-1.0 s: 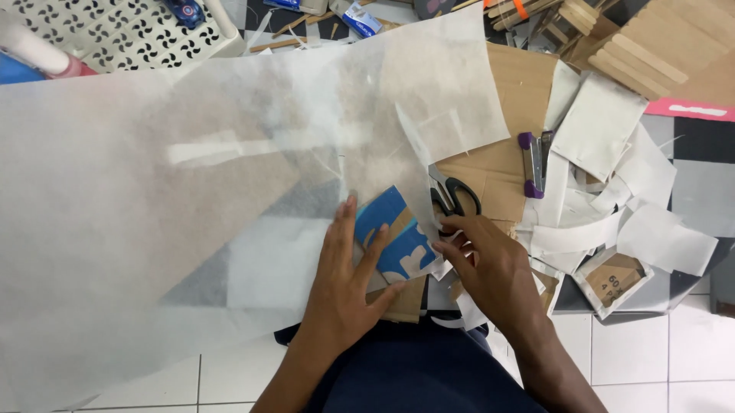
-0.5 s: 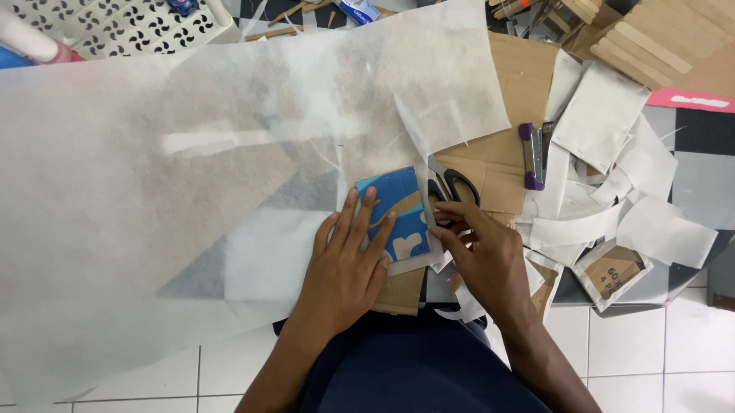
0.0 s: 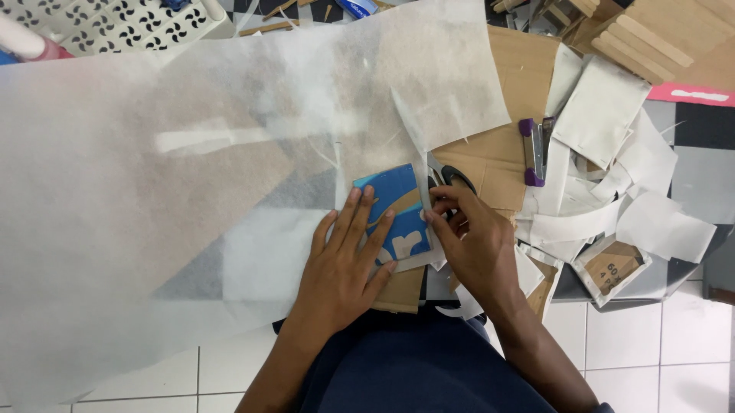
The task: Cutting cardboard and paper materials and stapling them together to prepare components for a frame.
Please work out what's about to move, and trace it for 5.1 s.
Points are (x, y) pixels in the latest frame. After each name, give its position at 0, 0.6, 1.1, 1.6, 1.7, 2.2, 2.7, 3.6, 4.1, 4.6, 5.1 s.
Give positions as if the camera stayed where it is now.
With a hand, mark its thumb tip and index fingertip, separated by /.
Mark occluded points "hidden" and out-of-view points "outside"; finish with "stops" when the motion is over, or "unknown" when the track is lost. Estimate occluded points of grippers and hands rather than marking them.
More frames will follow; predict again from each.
blue printed cardboard rectangle: (392, 212) (391, 216) (413, 203) (413, 208) (411, 219) (411, 215) (425, 195) stops
large translucent white sheet: (226, 187) (221, 186) (234, 186) (247, 182) (252, 184) (288, 163) (286, 162) (293, 163) stops
left hand: (397, 262)/(395, 210) (391, 266)/(388, 227) (380, 257)/(404, 214) (399, 236)/(376, 204) (394, 243)/(377, 211) (398, 259)/(391, 242) (356, 232)/(368, 200) (402, 236)/(397, 201) (406, 223)/(399, 193) (405, 224)/(396, 193) (414, 226)/(394, 194)
right hand: (428, 212)/(433, 191) (412, 220)/(421, 189) (439, 202)/(442, 174) (437, 200)/(439, 177) (435, 190)/(430, 175) (432, 174)/(419, 162) (439, 154)/(436, 126) (440, 157)/(434, 128) (443, 153)/(435, 126) (443, 157)/(436, 124) (446, 159)/(438, 155)

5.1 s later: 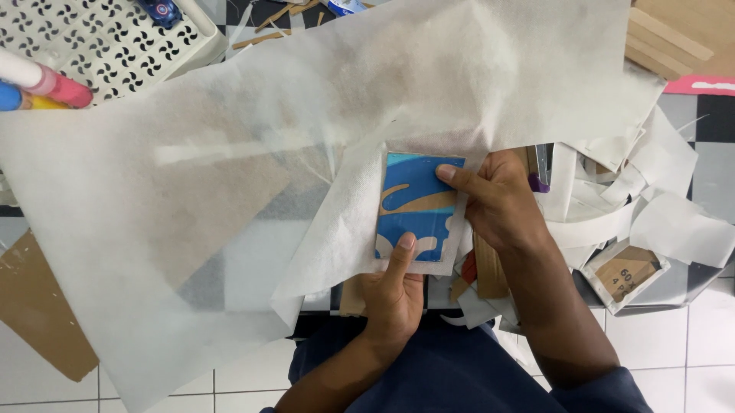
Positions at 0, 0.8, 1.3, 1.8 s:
right hand: (441, 166)/(433, 162) (529, 177)/(552, 168) (543, 169)/(573, 157) (473, 191)/(466, 186)

